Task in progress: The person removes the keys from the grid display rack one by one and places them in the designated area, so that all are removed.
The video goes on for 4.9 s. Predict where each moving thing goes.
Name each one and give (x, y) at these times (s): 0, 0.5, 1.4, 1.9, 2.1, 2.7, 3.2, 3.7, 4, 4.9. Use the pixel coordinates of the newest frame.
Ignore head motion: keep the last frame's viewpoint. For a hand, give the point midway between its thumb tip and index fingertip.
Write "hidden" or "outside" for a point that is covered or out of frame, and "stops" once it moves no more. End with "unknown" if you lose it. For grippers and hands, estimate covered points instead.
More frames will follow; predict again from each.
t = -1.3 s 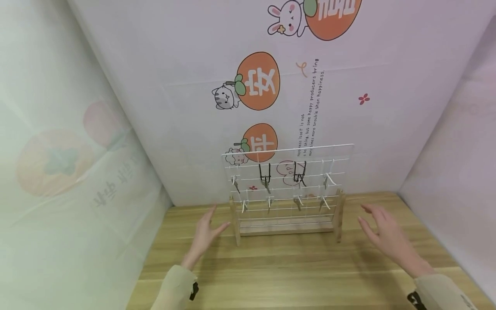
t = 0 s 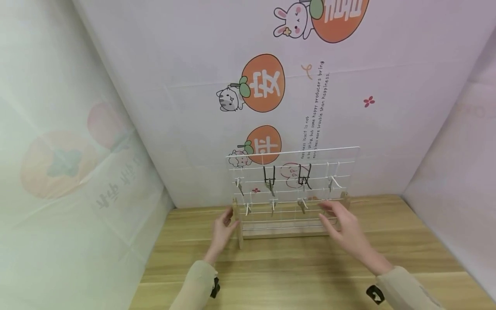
right hand: (325, 210) (306, 210) (273, 208) (261, 203) (258, 201) (249, 192) (246, 186) (244, 184) stops

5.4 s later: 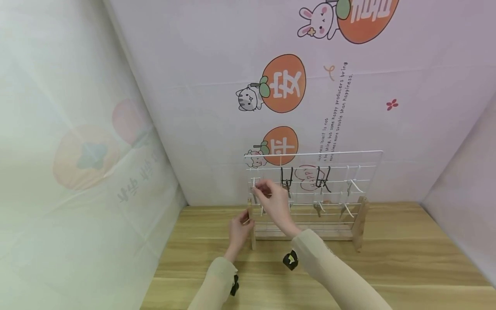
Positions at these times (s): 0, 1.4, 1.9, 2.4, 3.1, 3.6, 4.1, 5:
silver key: (253, 194) (259, 217) (269, 235) (271, 259) (269, 264) stops
right hand: (259, 189) (266, 210) (275, 230) (276, 250) (276, 258) stops

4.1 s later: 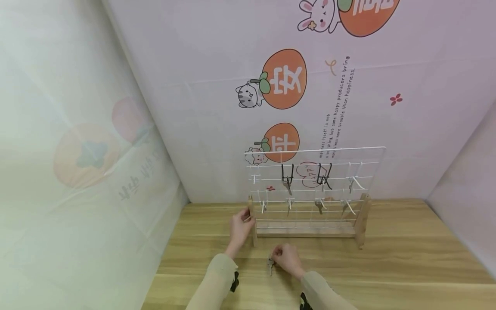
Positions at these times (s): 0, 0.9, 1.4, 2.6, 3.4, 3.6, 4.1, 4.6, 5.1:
right hand: (277, 257) (279, 258) (279, 260) (289, 225) (297, 190) (297, 186) stops

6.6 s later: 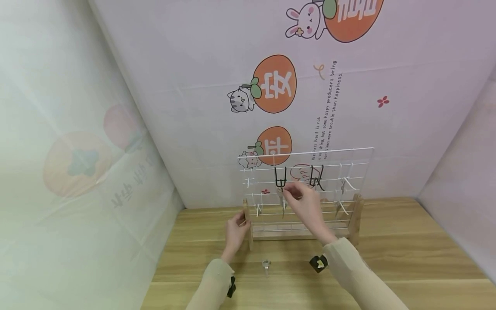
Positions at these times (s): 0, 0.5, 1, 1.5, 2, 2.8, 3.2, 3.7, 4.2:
silver key: (280, 197) (281, 199) (283, 201) (283, 212) (287, 235) (281, 258) (280, 263) stops
right hand: (288, 191) (290, 193) (291, 195) (292, 209) (293, 232) (289, 253) (287, 258) stops

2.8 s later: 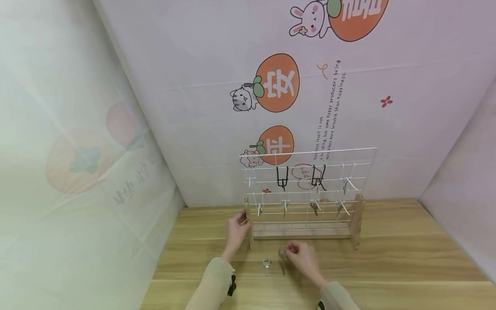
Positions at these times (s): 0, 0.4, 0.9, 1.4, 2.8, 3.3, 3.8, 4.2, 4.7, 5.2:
right hand: (290, 253) (288, 258) (287, 259) (287, 261) (289, 261) (290, 261) (294, 253) (298, 240) (315, 216) (327, 195)

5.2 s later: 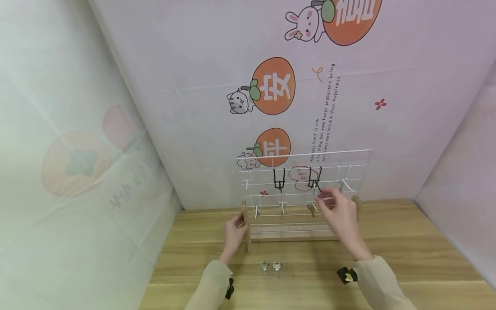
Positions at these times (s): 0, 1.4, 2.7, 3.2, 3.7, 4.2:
silver key: (313, 190) (314, 192) (313, 194) (315, 196) (318, 199) (319, 202)
right hand: (323, 196) (321, 184) (324, 188) (327, 191) (328, 193) (329, 197)

